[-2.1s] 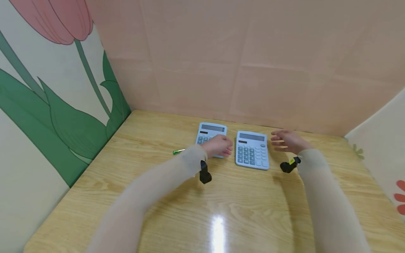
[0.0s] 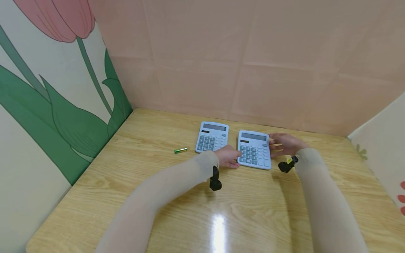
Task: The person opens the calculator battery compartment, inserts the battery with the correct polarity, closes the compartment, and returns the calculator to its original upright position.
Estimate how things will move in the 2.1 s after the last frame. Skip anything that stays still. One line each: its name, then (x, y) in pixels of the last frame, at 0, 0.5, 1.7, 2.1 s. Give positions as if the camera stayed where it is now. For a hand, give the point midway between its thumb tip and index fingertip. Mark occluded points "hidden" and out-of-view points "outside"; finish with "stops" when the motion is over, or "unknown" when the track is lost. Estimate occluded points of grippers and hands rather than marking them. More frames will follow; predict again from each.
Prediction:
light blue calculator: (254, 150) (255, 150) (248, 144) (246, 145)
left hand: (246, 155) (247, 155) (238, 151) (236, 152)
right hand: (276, 137) (276, 137) (270, 134) (267, 135)

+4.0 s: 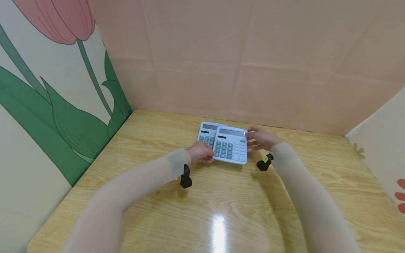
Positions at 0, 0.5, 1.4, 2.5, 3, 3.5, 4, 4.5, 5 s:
light blue calculator: (230, 145) (229, 141) (229, 125) (231, 128) (231, 132) (230, 134) (230, 135) (229, 136) (230, 138)
left hand: (221, 155) (219, 150) (219, 131) (219, 130) (217, 133) (218, 135) (218, 135) (218, 137) (218, 140)
right hand: (253, 134) (253, 132) (258, 121) (258, 124) (257, 125) (257, 125) (257, 128) (256, 130) (256, 133)

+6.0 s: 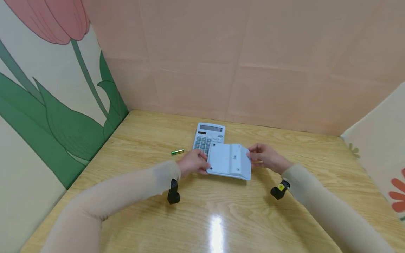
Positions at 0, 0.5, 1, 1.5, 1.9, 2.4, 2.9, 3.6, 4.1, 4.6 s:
light blue calculator: (229, 161) (228, 172) stops
small light blue battery cover: (237, 159) (236, 170) (236, 172) stops
left hand: (216, 164) (215, 175) (215, 177) stops
right hand: (255, 153) (254, 163) (253, 165) (253, 167) (253, 167) (253, 168) (253, 168) (251, 162) (242, 167) (241, 168)

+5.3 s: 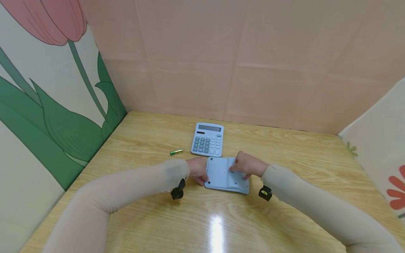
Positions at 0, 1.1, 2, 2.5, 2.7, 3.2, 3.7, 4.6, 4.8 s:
small light blue battery cover: (235, 174) (236, 172) (236, 171) (237, 169) (240, 161) (248, 140) (250, 143) (249, 148) (249, 148)
right hand: (240, 169) (240, 166) (241, 172) (243, 168) (246, 161) (254, 141) (256, 143) (256, 148) (256, 148)

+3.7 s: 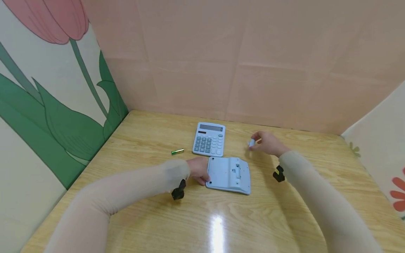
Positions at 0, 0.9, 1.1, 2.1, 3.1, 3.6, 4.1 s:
right hand: (258, 143) (257, 148) (257, 148) (257, 150) (258, 147) (259, 140) (250, 159)

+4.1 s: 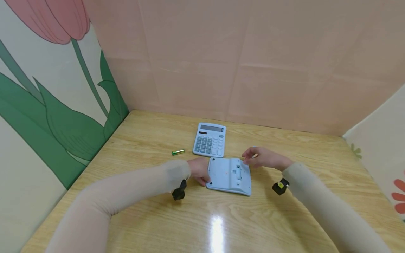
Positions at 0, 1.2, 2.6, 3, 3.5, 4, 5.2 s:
green and gold battery: (178, 152) (178, 152) (178, 152) (178, 152) (181, 152) (182, 151) (208, 134)
left hand: (216, 180) (217, 180) (191, 146) (188, 152) (188, 152) (188, 151) (218, 131)

